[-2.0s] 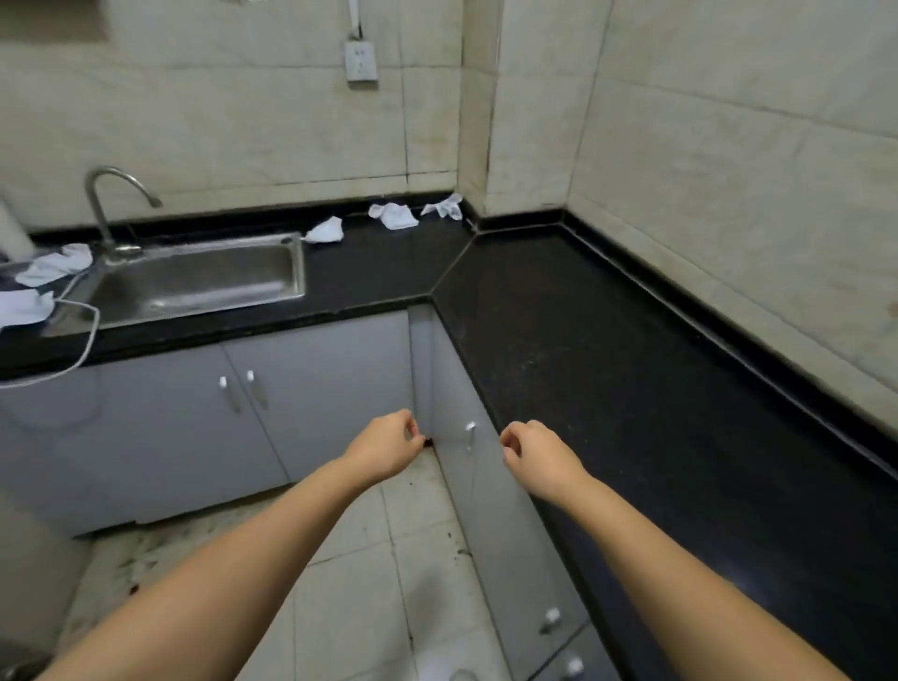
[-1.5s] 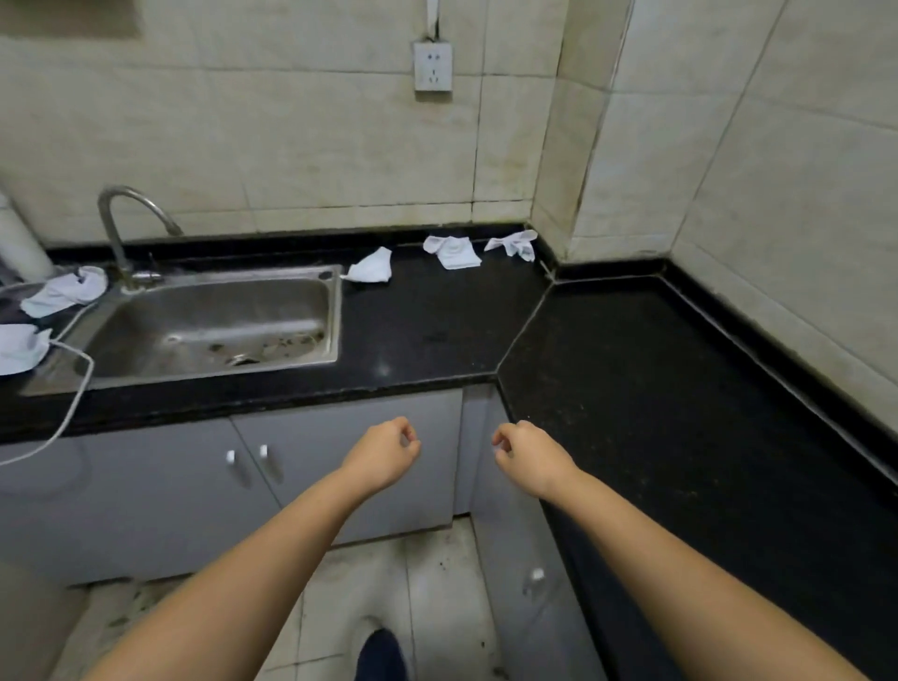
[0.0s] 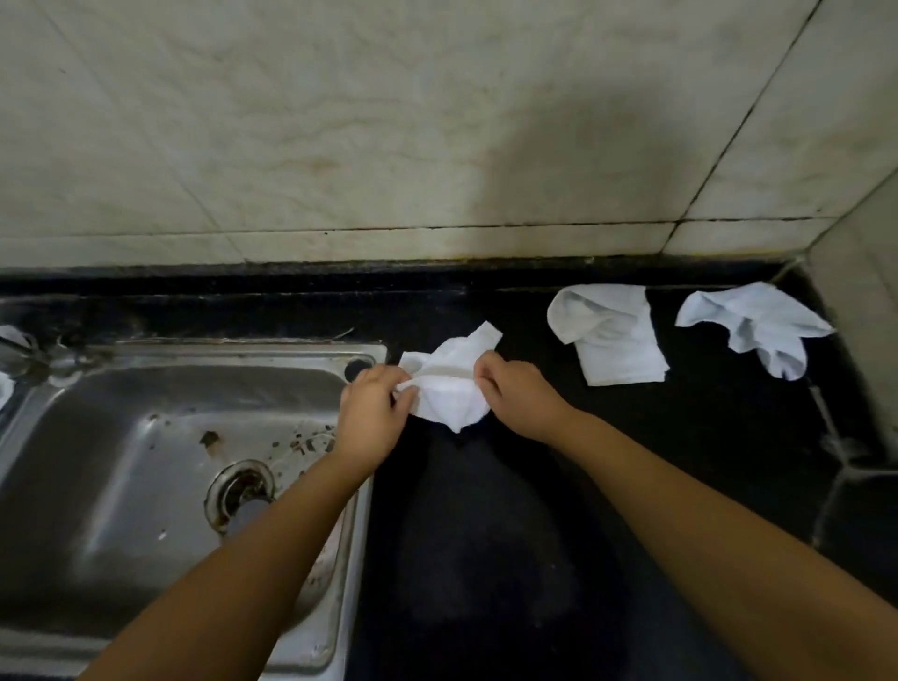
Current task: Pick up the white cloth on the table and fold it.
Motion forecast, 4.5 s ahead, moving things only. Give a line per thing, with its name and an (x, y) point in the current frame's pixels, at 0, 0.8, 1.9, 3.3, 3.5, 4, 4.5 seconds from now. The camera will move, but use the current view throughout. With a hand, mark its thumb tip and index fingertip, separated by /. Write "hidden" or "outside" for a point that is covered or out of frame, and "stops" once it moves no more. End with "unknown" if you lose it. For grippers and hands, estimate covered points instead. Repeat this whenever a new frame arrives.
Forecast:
white cloth: (450, 379) (585, 550) (530, 625) outside (556, 677) (545, 620) (558, 649)
left hand: (410, 385)/(409, 384) (472, 469)/(489, 464) (450, 630)/(412, 573) outside (508, 628)/(508, 641) (500, 596)/(471, 565) (514, 601)/(508, 583)
right hand: (481, 378)/(480, 381) (735, 562)/(734, 570) (518, 557)/(514, 515) outside (598, 642)/(598, 642) (589, 610)/(618, 578) (598, 636)/(599, 611)

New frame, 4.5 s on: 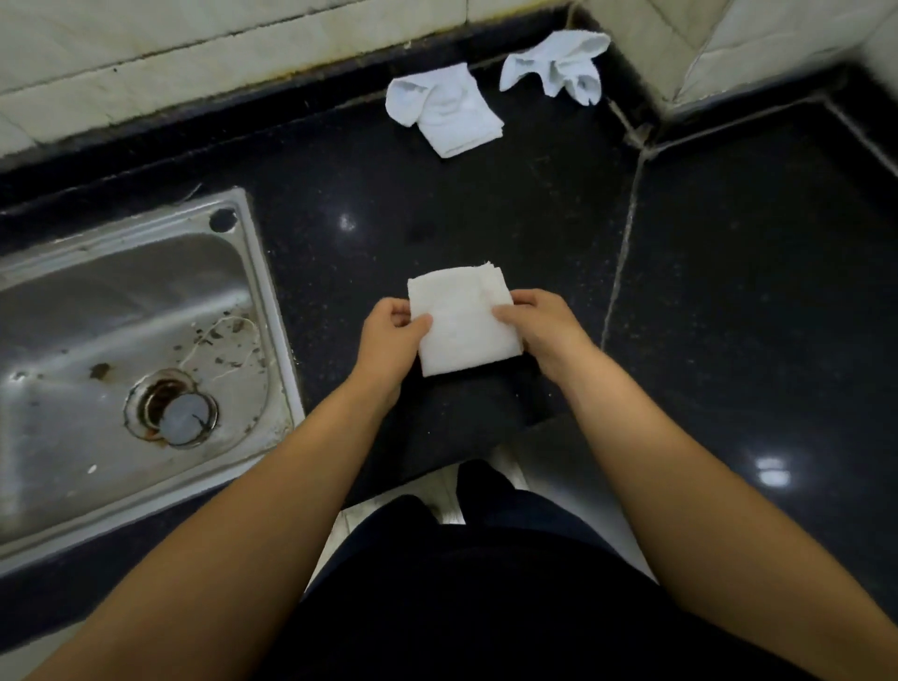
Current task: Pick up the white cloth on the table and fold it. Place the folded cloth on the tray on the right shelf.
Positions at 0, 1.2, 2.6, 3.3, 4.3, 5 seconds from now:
white cloth: (463, 319) outside hidden hidden hidden hidden
left hand: (425, 316)/(418, 310) outside unknown

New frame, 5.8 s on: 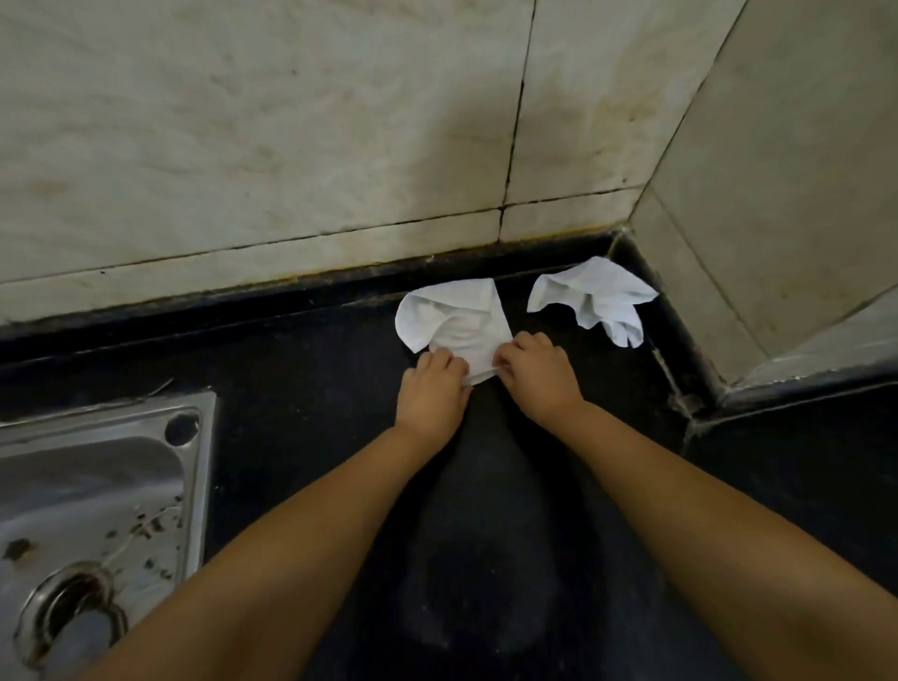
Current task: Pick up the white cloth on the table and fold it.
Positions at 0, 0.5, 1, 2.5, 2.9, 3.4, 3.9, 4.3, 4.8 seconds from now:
white cloth: (456, 326) (450, 439) (427, 549) (468, 646) (411, 641) outside (403, 669) (404, 655) outside
left hand: (468, 378)/(461, 367) (414, 409)/(420, 413) (265, 431)/(275, 465) outside/(305, 666) (319, 595)/(310, 568) outside (362, 601)/(355, 604) (356, 615)/(325, 600) (371, 675)/(366, 647)
right hand: (500, 362)/(498, 354) (496, 376)/(495, 385) (628, 418)/(609, 417) (356, 601)/(356, 553) (379, 546)/(375, 525) outside (450, 601)/(451, 587) (446, 607)/(478, 588) outside/(461, 662)

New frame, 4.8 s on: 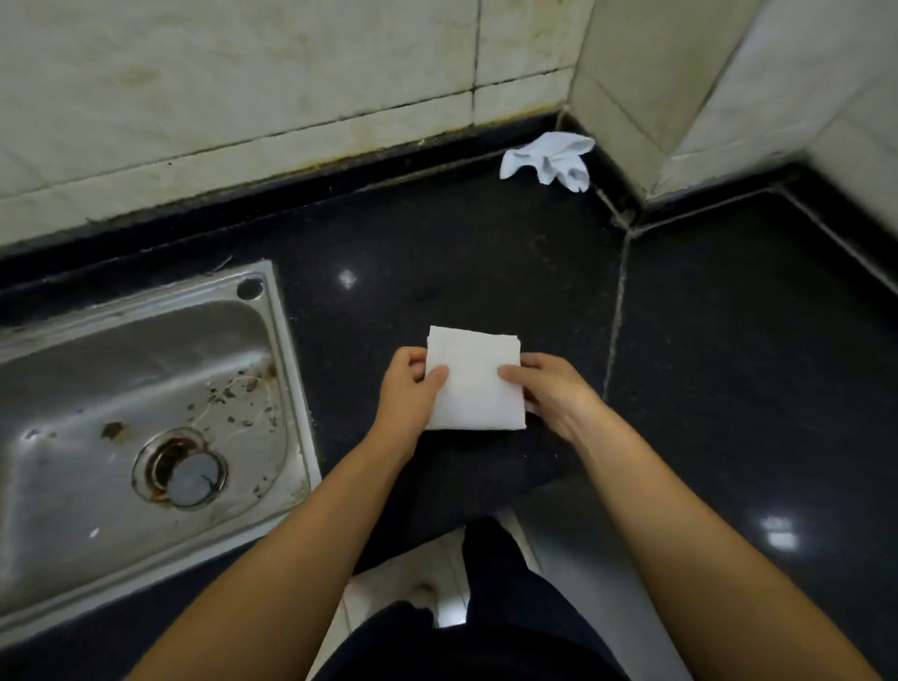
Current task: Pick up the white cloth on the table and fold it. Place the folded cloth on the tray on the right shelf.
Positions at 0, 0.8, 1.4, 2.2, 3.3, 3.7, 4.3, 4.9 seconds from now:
white cloth: (474, 379) outside hidden hidden hidden hidden hidden hidden
left hand: (442, 365)/(435, 353) outside unknown
right hand: (499, 372)/(496, 367) outside unknown

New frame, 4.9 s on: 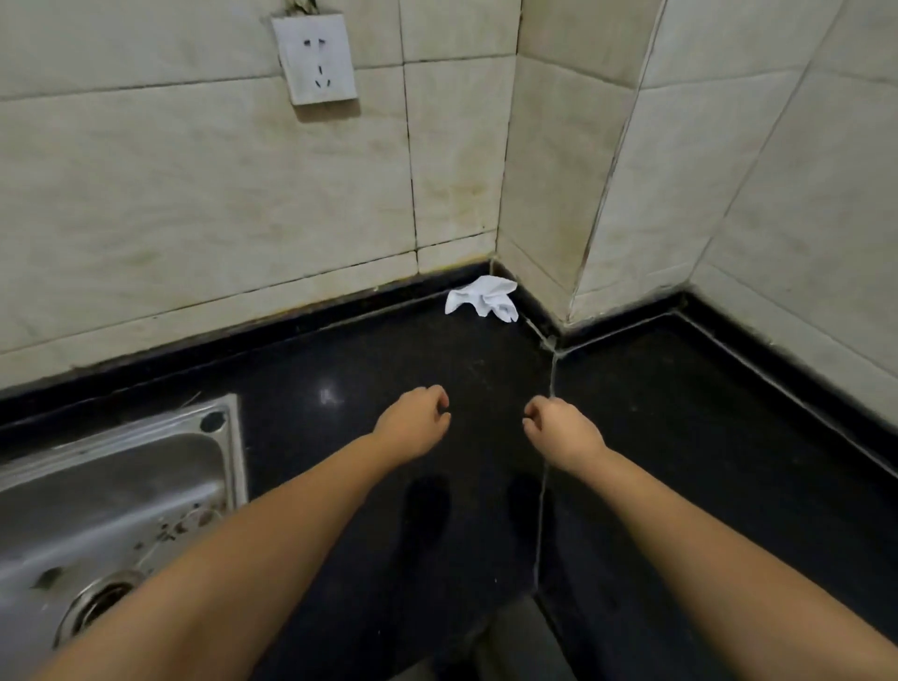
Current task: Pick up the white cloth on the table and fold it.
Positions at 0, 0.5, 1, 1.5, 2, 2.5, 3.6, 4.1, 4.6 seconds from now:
white cloth: (484, 296) (487, 288) (479, 295) (423, 391) (434, 495) (456, 526) (389, 398) (392, 507) (393, 489)
left hand: (446, 410)/(444, 405) (452, 314)/(450, 302) (457, 306)/(456, 311) (360, 309)/(372, 318) (360, 517)/(367, 524) (383, 496)/(376, 509) (357, 364)/(357, 371) (381, 546)/(378, 559) (364, 466)/(352, 466)
right hand: (525, 418)/(527, 412) (467, 308)/(476, 298) (480, 307)/(483, 310) (467, 347)/(468, 352) (514, 485)/(514, 489) (517, 472)/(514, 476) (403, 337)/(402, 331) (438, 522)/(434, 523) (408, 444)/(411, 434)

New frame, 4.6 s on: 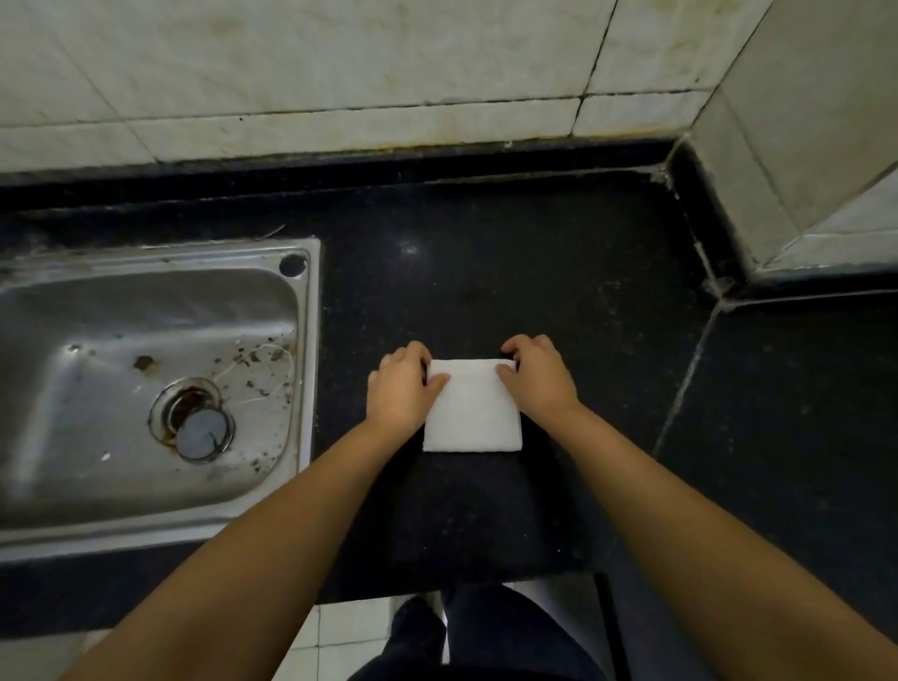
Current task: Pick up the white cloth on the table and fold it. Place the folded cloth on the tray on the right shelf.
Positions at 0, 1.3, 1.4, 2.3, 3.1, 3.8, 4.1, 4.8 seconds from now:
white cloth: (471, 406) outside hidden hidden hidden hidden hidden hidden
left hand: (445, 370)/(432, 366) outside unknown

